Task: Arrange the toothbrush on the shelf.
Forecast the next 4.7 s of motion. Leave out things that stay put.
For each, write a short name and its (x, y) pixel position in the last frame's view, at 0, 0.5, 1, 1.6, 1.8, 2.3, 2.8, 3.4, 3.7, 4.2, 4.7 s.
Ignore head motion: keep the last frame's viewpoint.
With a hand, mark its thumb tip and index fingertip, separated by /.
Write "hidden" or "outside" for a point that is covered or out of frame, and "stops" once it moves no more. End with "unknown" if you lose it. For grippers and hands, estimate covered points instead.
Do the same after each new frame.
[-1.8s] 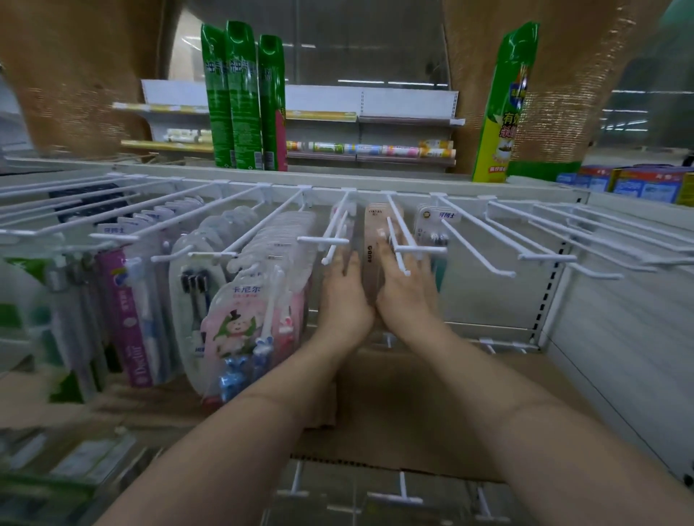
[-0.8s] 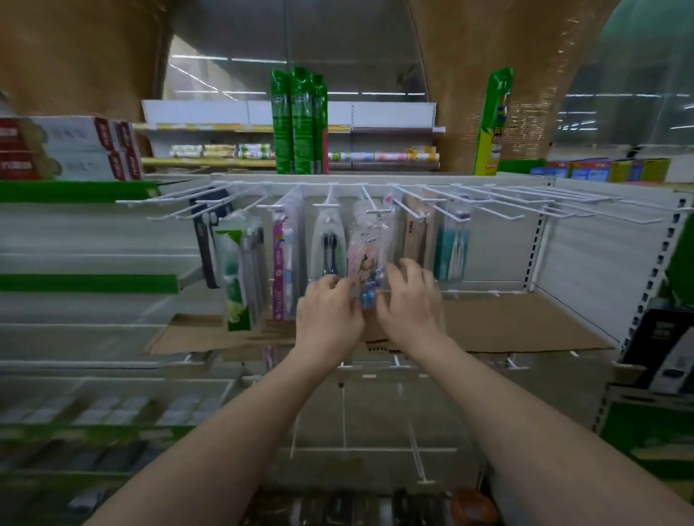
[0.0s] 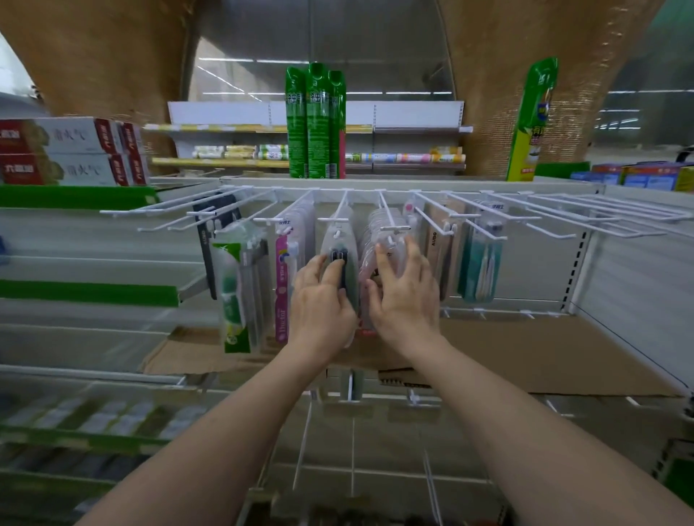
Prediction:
clear packs of black twin toothbrushes: (339, 271) (340, 263) (343, 256) stops
pink cartoon children's toothbrush packs: (383, 269) (383, 262) (380, 254) (381, 251) (381, 250) (375, 254) (380, 244) (380, 246) (380, 247) (382, 246) (378, 253)
left hand: (340, 289)/(333, 255) (346, 283)/(340, 253) (346, 273)/(345, 233) (350, 270)/(348, 223) (351, 273)/(349, 224) (342, 271)/(327, 235) (334, 252)/(332, 238) (339, 245)/(334, 232) (340, 245)/(334, 235) (343, 246)/(335, 241) (349, 283)/(332, 262)
right hand: (370, 280)/(383, 246) (376, 273)/(382, 237) (377, 264)/(380, 236) (377, 254)/(383, 234) (378, 254)/(383, 236) (373, 264)/(380, 242) (353, 259)/(354, 241) (368, 262)/(372, 236) (366, 261)/(374, 234) (366, 263)/(374, 238) (367, 287)/(376, 260)

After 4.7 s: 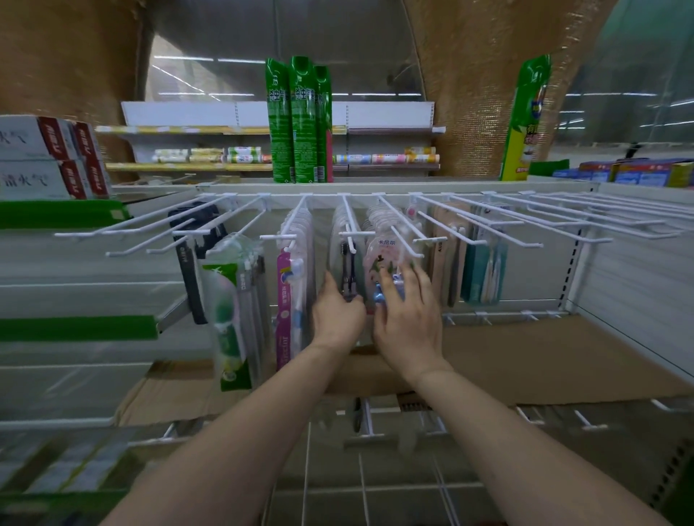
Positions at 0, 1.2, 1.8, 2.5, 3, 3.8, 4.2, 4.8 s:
purple toothbrush packs: (292, 293) (292, 293) (289, 285) (290, 280) (294, 267) stops
green and clear toothbrush packs: (233, 317) (233, 317) (229, 288) (243, 276) (253, 261) (255, 261) (255, 262) (258, 256)
left hand: (359, 299)/(336, 276) (257, 347)/(247, 310) (249, 321)/(245, 269) (252, 296)/(256, 256) (267, 276)/(267, 241) (261, 282)/(267, 241) (262, 289)/(262, 250) (268, 285)/(265, 245)
right hand: (383, 303)/(389, 272) (313, 364)/(318, 321) (280, 314)/(284, 261) (287, 286)/(292, 242) (291, 271)/(295, 234) (283, 282)/(301, 241) (278, 284)/(300, 246) (279, 285)/(298, 245)

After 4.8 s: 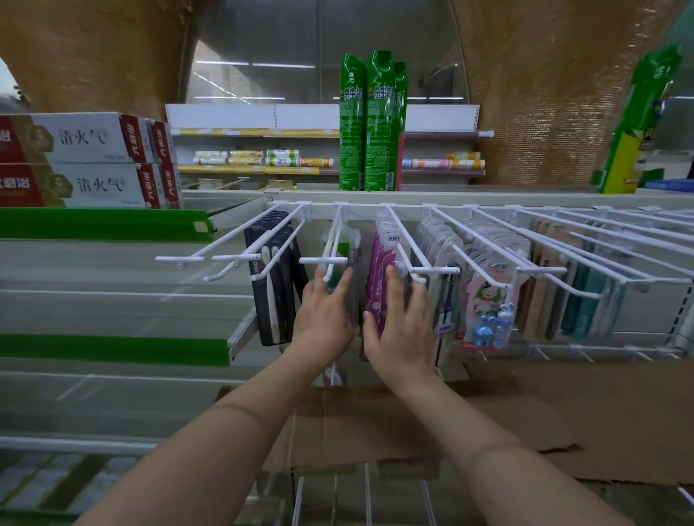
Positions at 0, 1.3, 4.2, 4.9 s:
left hand: (348, 309)/(346, 262) (274, 320)/(274, 301) (264, 278)/(258, 270) (264, 280)/(266, 270)
right hand: (368, 312)/(393, 267) (322, 348)/(342, 308) (256, 307)/(262, 279) (284, 287)/(281, 288)

